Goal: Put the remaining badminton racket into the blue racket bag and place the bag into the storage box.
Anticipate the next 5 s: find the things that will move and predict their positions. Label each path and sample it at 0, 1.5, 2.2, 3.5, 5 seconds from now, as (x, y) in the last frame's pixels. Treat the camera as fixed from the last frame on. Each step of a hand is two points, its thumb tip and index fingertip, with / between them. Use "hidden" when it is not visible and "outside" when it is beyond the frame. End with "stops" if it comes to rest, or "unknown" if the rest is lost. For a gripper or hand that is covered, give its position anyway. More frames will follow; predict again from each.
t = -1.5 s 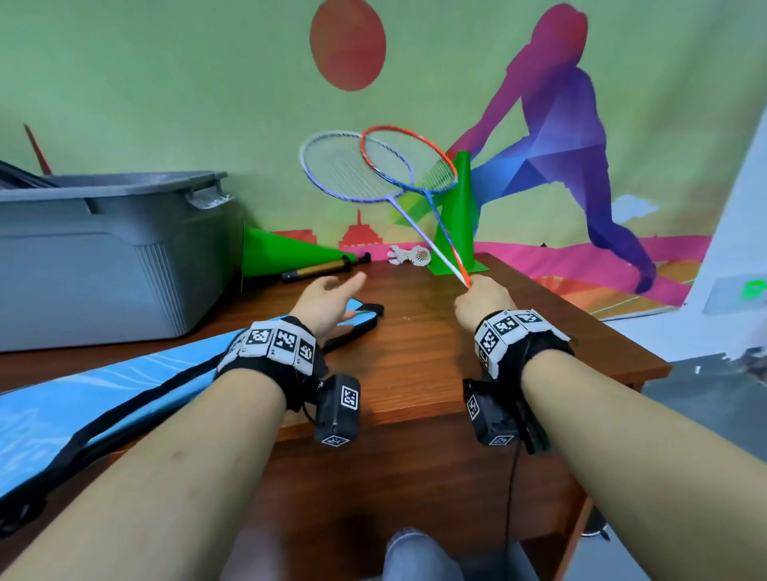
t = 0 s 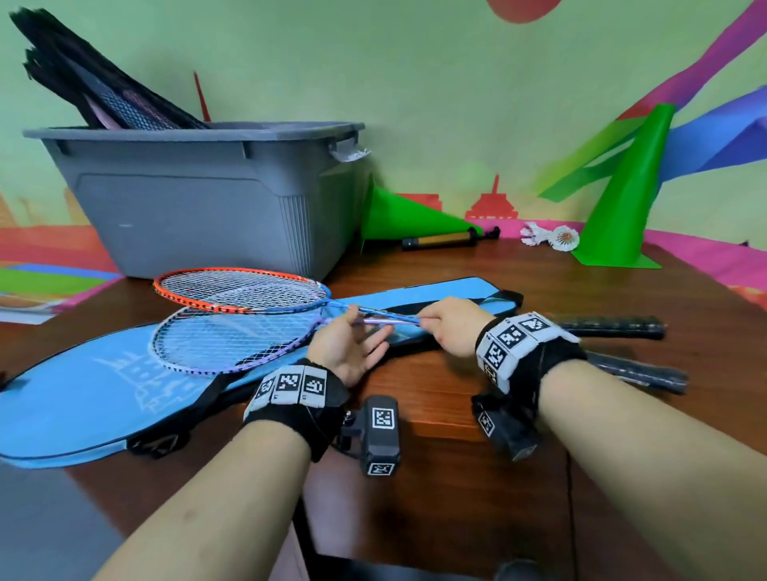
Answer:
pair of badminton rackets: (366, 315) (389, 328) (378, 327) (394, 297) (424, 270)
blue racket bag: (240, 353) (240, 353) (240, 353) (240, 353) (188, 351)
left hand: (357, 304)/(369, 314) (282, 294)/(299, 312) (299, 321)/(308, 319) (317, 303)/(326, 303) (265, 337)/(272, 339)
right hand: (423, 318)/(419, 327) (440, 327)/(448, 345) (415, 347)/(432, 373) (435, 300)/(429, 336) (450, 265)/(458, 297)

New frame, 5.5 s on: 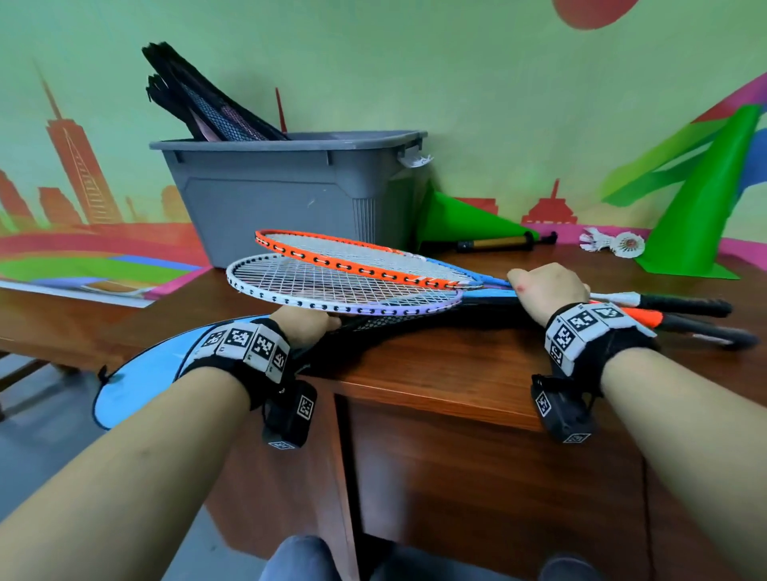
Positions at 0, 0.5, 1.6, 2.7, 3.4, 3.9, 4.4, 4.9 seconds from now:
pair of badminton rackets: (491, 286) (509, 294) (534, 306) (526, 294) (524, 309) (540, 303) (523, 305) (523, 304)
blue racket bag: (282, 329) (263, 321) (284, 309) (290, 298) (316, 282) (309, 323) (289, 330) (293, 318)
left hand: (339, 318)/(334, 329) (308, 306)/(310, 303) (299, 291)/(323, 285) (293, 285)/(323, 272) (304, 273)/(328, 253) (303, 321)/(322, 308) (297, 329)/(326, 317) (294, 315)/(319, 298)
right hand: (518, 278)/(530, 302) (529, 288)/(543, 311) (557, 300)/(574, 322) (552, 286)/(569, 312) (546, 296)/(566, 318) (567, 296)/(584, 318) (541, 297)/(558, 319) (543, 294)/(558, 318)

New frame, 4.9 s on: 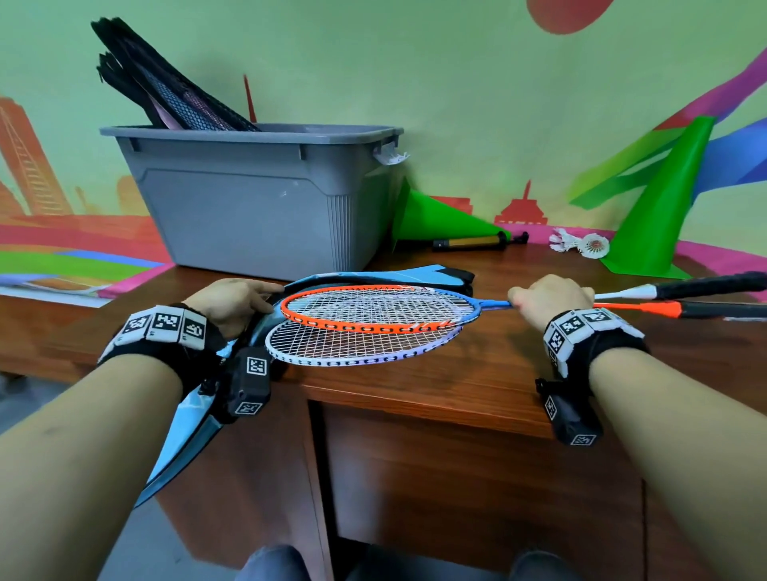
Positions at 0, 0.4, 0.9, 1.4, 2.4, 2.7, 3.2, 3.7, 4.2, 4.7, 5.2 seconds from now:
pair of badminton rackets: (499, 304) (486, 306) (485, 310) (483, 318) (488, 300) (461, 307) (462, 307) (447, 293) (455, 287) (451, 275) (418, 258)
blue racket bag: (264, 321) (264, 308) (266, 302) (273, 294) (284, 292) (287, 304) (273, 317) (302, 296) (320, 317) (323, 311) (320, 293)
left hand: (265, 317)/(292, 299) (261, 313)/(288, 287) (260, 301)/(291, 275) (262, 294)/(294, 260) (274, 283)/(318, 265) (301, 284)/(338, 261) (281, 308)/(278, 304) (297, 237)/(289, 262) (357, 306)/(348, 275) (336, 274)/(330, 272) (310, 253)/(306, 247)
right hand: (519, 295)/(533, 319) (505, 299)/(520, 317) (503, 302)/(518, 321) (501, 307)/(520, 324) (514, 291)/(528, 315) (471, 285)/(489, 314) (490, 288)/(499, 311) (449, 266)/(478, 303) (448, 287)/(469, 306) (410, 325)/(416, 315) (412, 271)/(416, 276)

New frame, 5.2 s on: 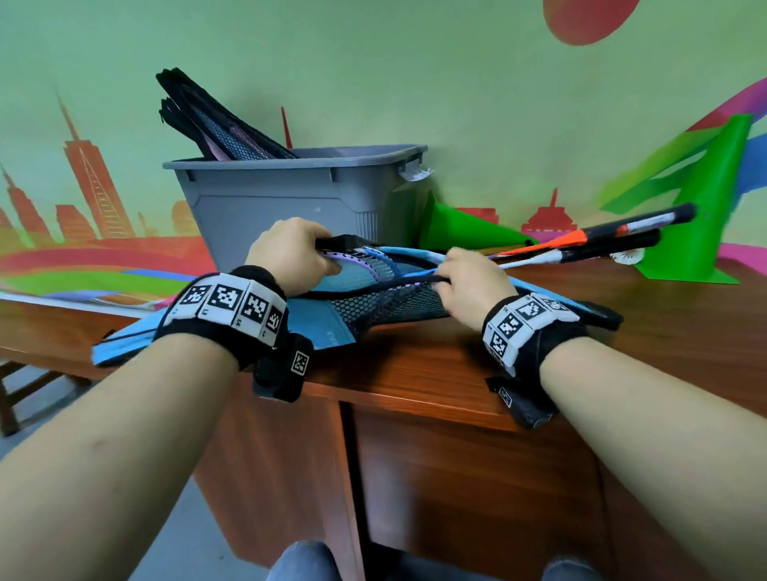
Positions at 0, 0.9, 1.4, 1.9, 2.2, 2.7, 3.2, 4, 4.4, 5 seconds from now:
pair of badminton rackets: (437, 268) (476, 292) (488, 296) (471, 301) (470, 297) (465, 307) (448, 308) (440, 317) (433, 319) (426, 315)
blue racket bag: (348, 302) (389, 303) (414, 302) (405, 305) (398, 297) (411, 312) (416, 323) (414, 326) (407, 325) (401, 321)
left hand: (338, 266)/(335, 260) (363, 243)/(312, 238) (316, 229)/(309, 230) (307, 224)/(299, 237) (300, 212)/(292, 222) (321, 231)/(315, 243) (360, 246)/(349, 250) (360, 261)/(343, 258) (355, 259)/(339, 258) (353, 253)/(331, 258)
right hand: (433, 281)/(437, 285) (446, 268)/(456, 268) (491, 265)/(475, 264) (430, 252)/(440, 269) (430, 242)/(448, 263) (432, 253)/(436, 269) (391, 280)/(400, 256) (400, 245)/(394, 226) (378, 241)/(373, 248) (390, 233)/(393, 245)

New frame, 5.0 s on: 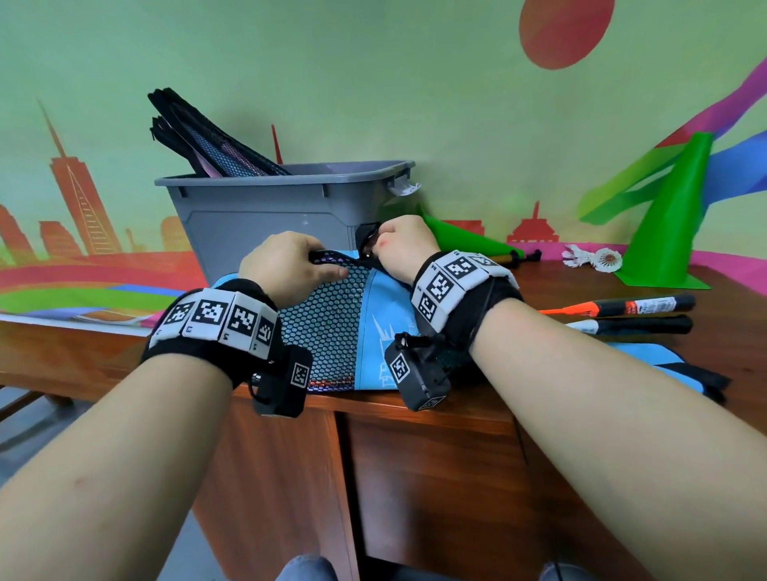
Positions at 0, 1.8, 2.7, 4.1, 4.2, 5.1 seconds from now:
pair of badminton rackets: (419, 323) (337, 326) (359, 339) (342, 337) (341, 333) (348, 329)
blue racket bag: (395, 329) (328, 315) (350, 337) (333, 333) (332, 331) (338, 328)
left hand: (347, 265)/(327, 270) (450, 279)/(437, 277) (472, 302)/(465, 306) (431, 302)/(432, 301) (426, 299)/(426, 298) (430, 302)/(431, 303)
right hand: (383, 245)/(386, 257) (506, 283)/(504, 287) (527, 299)/(538, 287) (557, 304)/(562, 313) (552, 308)/(553, 317) (565, 288)/(587, 302)

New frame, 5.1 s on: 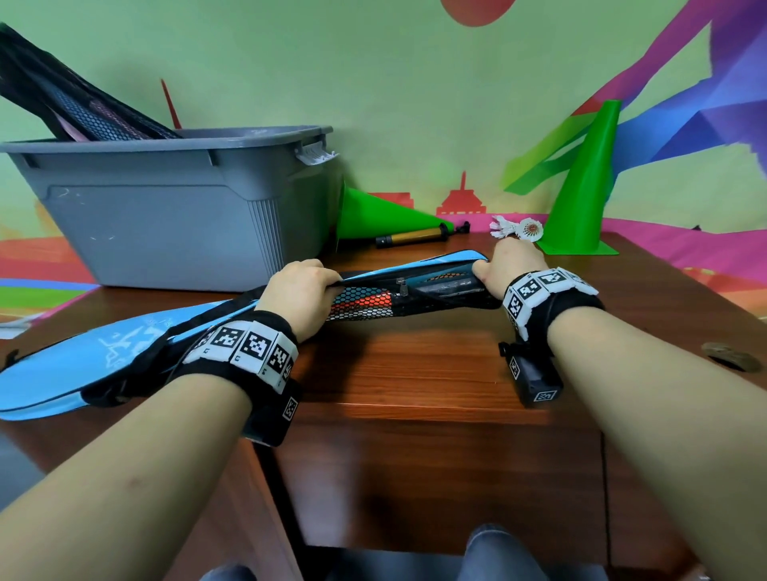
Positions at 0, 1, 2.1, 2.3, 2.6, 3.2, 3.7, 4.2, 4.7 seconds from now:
pair of badminton rackets: (246, 321) (209, 309) (228, 317) (227, 319) (236, 332) (262, 354) hidden hidden hidden
blue racket bag: (234, 321) (203, 306) (216, 318) (214, 319) (224, 327) (243, 354) (248, 374) (248, 374) (265, 369)
left hand: (340, 284)/(342, 285) (304, 263)/(320, 261) (291, 264)/(306, 259) (304, 259)/(311, 252) (334, 274)/(348, 275) (377, 317)/(372, 321) (388, 362)/(376, 376) (390, 360)/(362, 377) (482, 356)/(463, 349)
right hand: (482, 262)/(502, 276) (483, 295)/(479, 302) (478, 259)/(473, 273) (457, 250)/(455, 240) (393, 275)/(413, 274) (432, 303)/(430, 316) (457, 350)/(453, 355) (515, 345)/(509, 352) (529, 343)/(520, 351)

